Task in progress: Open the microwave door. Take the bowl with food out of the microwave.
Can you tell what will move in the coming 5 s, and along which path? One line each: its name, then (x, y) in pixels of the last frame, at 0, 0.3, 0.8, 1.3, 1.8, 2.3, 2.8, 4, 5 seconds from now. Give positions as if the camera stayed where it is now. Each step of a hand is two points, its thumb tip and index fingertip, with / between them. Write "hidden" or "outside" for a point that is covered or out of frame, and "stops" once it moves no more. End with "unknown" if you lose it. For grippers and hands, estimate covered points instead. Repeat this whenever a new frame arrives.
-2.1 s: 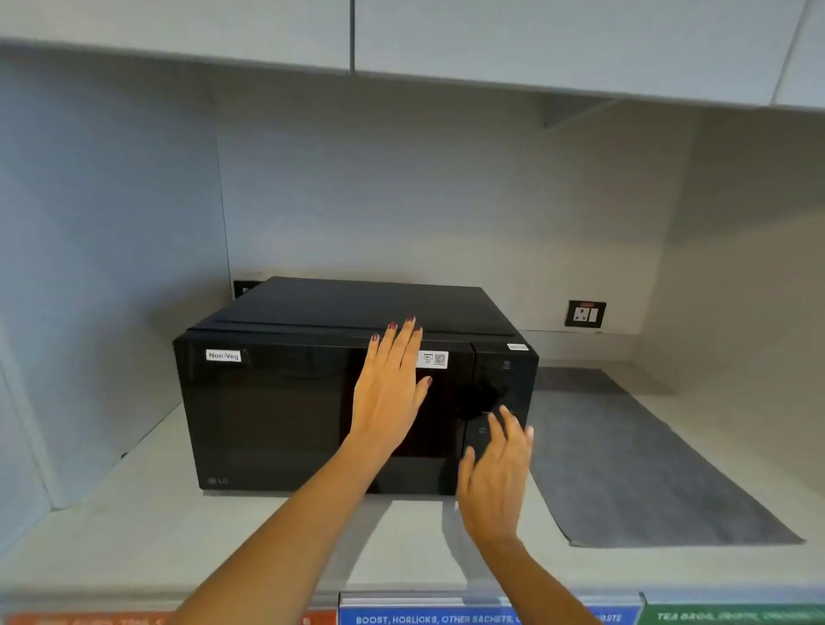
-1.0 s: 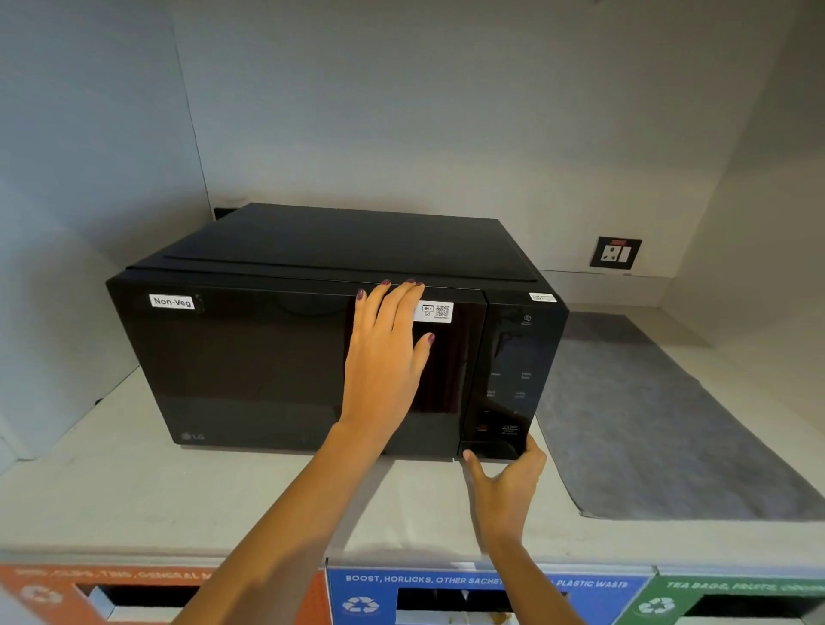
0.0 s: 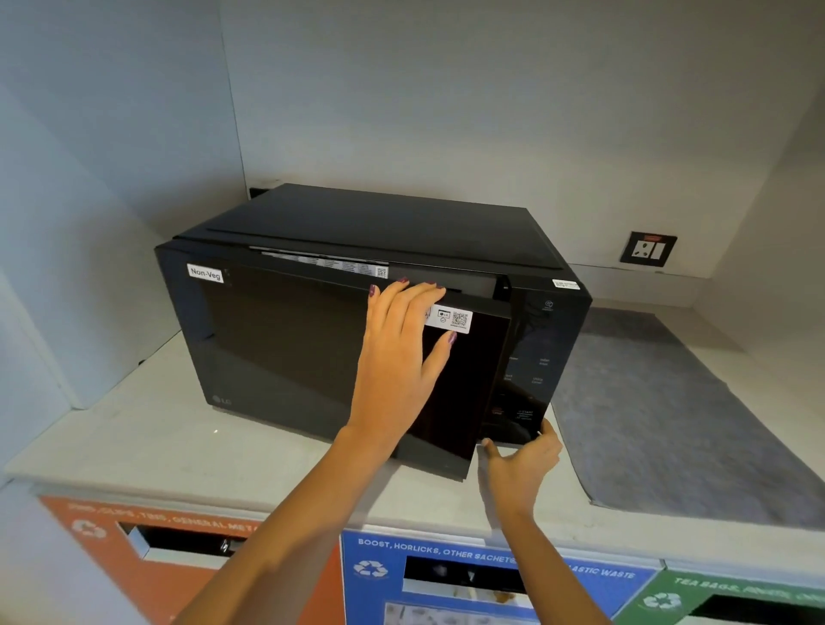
black microwave door: (325, 358) (317, 378) (292, 467) (160, 486) (97, 452) (74, 471) (93, 411) stops
small glass bowl with food: hidden hidden hidden (337, 321) (337, 321) (337, 321) (337, 321) (358, 313) (360, 351)
left hand: (452, 328)/(439, 290) (431, 323)/(430, 318) (321, 378)/(295, 388) outside/(86, 332) outside (4, 419)/outside (245, 409)/(203, 361) (355, 336)/(339, 301) (354, 376)/(343, 337)
right hand: (485, 433)/(535, 416) (518, 380)/(536, 362) (299, 325)/(281, 301) (94, 370)/(57, 335) (41, 389)/outside (80, 397)/(51, 329) (331, 380)/(324, 347) (360, 339)/(377, 303) (365, 381)/(388, 341)

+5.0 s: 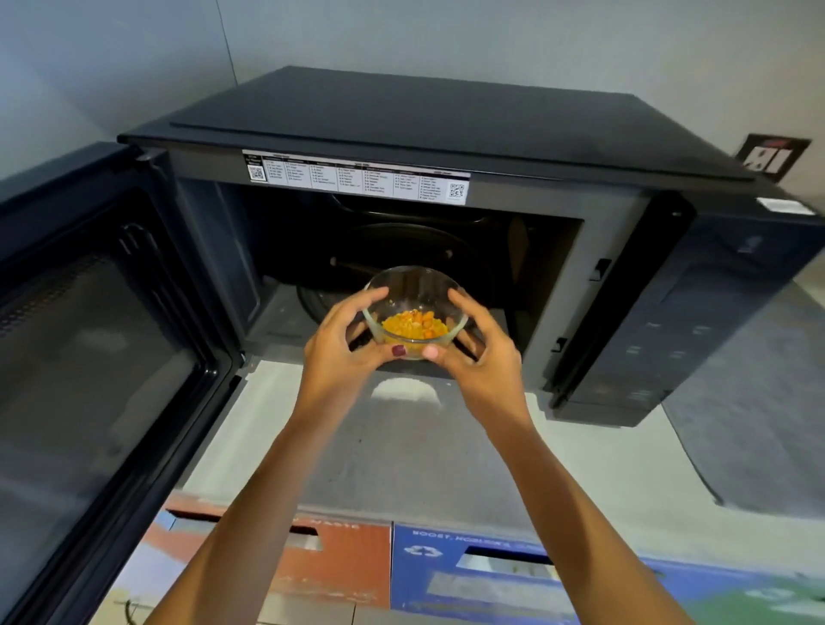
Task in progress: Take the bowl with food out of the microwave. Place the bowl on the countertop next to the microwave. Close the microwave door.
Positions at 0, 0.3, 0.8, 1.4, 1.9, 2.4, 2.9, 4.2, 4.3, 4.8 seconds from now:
black microwave door: (77, 380) (77, 380) (77, 380) (77, 380) (77, 380) (77, 380) (77, 380) (77, 380) (77, 380) (159, 452)
small glass bowl with food: (414, 311) (467, 377) (723, 473) outside (788, 335) (777, 340) (791, 344) stops
left hand: (406, 345)/(387, 290) (461, 417)/(436, 351) (713, 536)/(695, 446) outside (781, 357)/(756, 302) (746, 348)/(763, 310) outside unknown
right hand: (420, 351)/(448, 293) (471, 427)/(510, 356) (705, 545)/(761, 459) outside (802, 372)/outside (770, 374)/(816, 328) outside outside outside outside

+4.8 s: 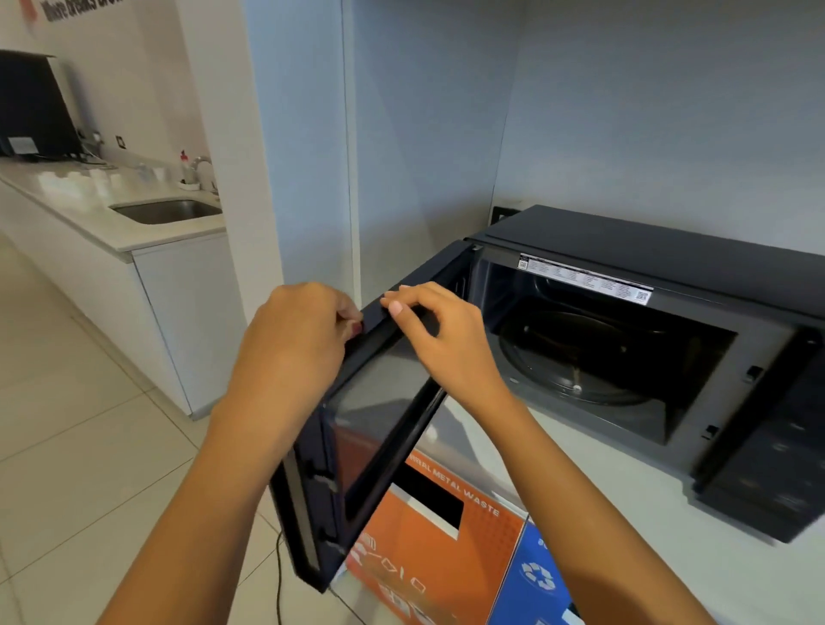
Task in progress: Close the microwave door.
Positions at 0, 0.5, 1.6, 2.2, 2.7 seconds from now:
black microwave door: (380, 412) (517, 427) (568, 348) stops
left hand: (347, 314)/(361, 312) (536, 345)/(516, 328) (649, 314)/(654, 273) (632, 313)/(648, 283) (631, 309)/(650, 282)
right hand: (395, 305)/(384, 306) (528, 326)/(508, 318) (729, 335)/(756, 289) (736, 351)/(753, 308) (726, 345)/(748, 307)

